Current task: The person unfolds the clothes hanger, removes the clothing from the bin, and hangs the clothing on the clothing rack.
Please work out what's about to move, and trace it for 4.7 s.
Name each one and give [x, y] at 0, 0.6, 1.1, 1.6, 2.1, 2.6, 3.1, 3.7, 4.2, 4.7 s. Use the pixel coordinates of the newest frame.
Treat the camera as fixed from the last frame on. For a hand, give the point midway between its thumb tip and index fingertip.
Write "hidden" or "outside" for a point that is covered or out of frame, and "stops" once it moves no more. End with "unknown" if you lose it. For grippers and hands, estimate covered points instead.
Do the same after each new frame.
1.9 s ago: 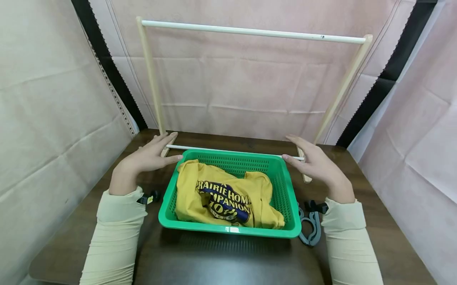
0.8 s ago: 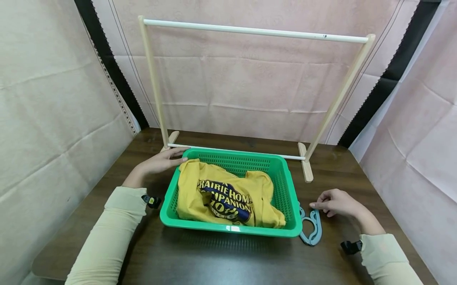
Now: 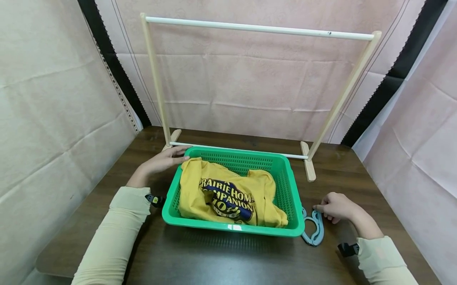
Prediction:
light blue folding clothes hanger: [315, 241] [314, 233] [312, 225] [312, 217] [312, 209] [310, 203] [310, 195] [295, 185] [273, 178] [259, 174]
right hand: [317, 212] [309, 199] [310, 190] [312, 182] [314, 174] [312, 167] [315, 159] [302, 150] [283, 141] [269, 136]

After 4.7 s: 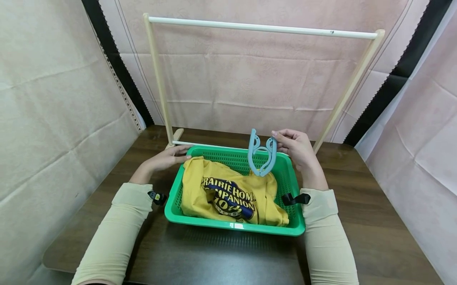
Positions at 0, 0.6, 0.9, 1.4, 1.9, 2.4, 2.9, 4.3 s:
light blue folding clothes hanger: [261, 173] [257, 173] [257, 173] [251, 181] [242, 183] [237, 182] [238, 180] [237, 173]
right hand: [271, 135] [270, 136] [270, 135] [263, 139] [255, 144] [251, 149] [255, 147] [266, 145]

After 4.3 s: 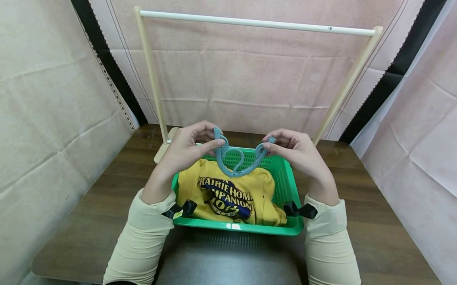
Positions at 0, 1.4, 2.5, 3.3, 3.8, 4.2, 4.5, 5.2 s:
light blue folding clothes hanger: [234, 173] [232, 162] [239, 151] [253, 132] [254, 129] [254, 129] [251, 127] [252, 132]
left hand: [221, 140] [210, 128] [204, 124] [209, 136] [214, 143] [215, 143] [216, 141] [218, 146]
right hand: [264, 144] [268, 162] [265, 160] [279, 149] [278, 146] [277, 145] [274, 144] [272, 149]

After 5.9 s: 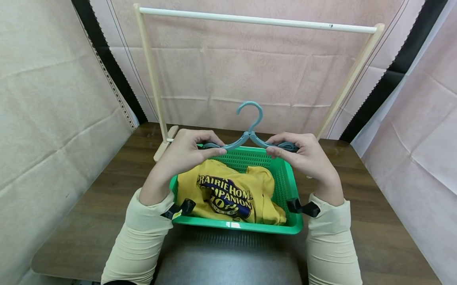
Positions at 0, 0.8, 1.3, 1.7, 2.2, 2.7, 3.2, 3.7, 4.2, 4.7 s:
light blue folding clothes hanger: [249, 135] [252, 141] [252, 138] [255, 138] [260, 134] [262, 136] [241, 154] [242, 151] [248, 145] [257, 137]
left hand: [223, 151] [219, 151] [216, 147] [211, 143] [207, 139] [200, 124] [220, 144] [226, 162] stops
right hand: [268, 149] [263, 153] [264, 152] [267, 150] [271, 149] [273, 149] [255, 164] [256, 160] [262, 156] [270, 151]

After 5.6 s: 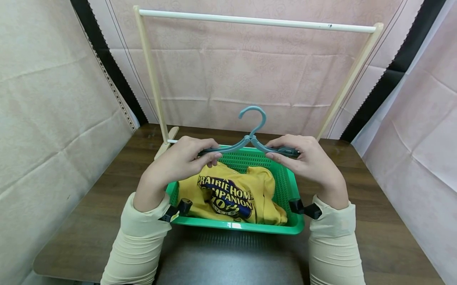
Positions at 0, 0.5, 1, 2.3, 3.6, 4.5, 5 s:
right hand: [267, 154] [269, 154] [273, 151] [280, 147] [275, 149] [276, 150] [267, 154]

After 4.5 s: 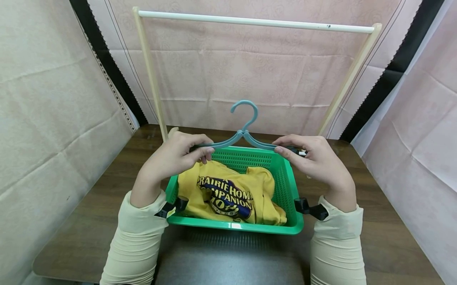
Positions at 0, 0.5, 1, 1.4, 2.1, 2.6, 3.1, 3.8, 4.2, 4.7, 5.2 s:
light blue folding clothes hanger: [243, 133] [250, 139] [260, 150] [262, 150] [304, 147] [305, 148] [305, 147] [301, 142] [302, 141] [302, 141] [294, 142]
left hand: [212, 152] [216, 157] [226, 164] [228, 164] [209, 143] [203, 158] [202, 160] [205, 149] [208, 146] [209, 145] [214, 147]
right hand: [275, 150] [266, 153] [257, 157] [259, 155] [300, 152] [303, 153] [303, 153] [299, 148] [300, 146] [299, 146] [293, 147]

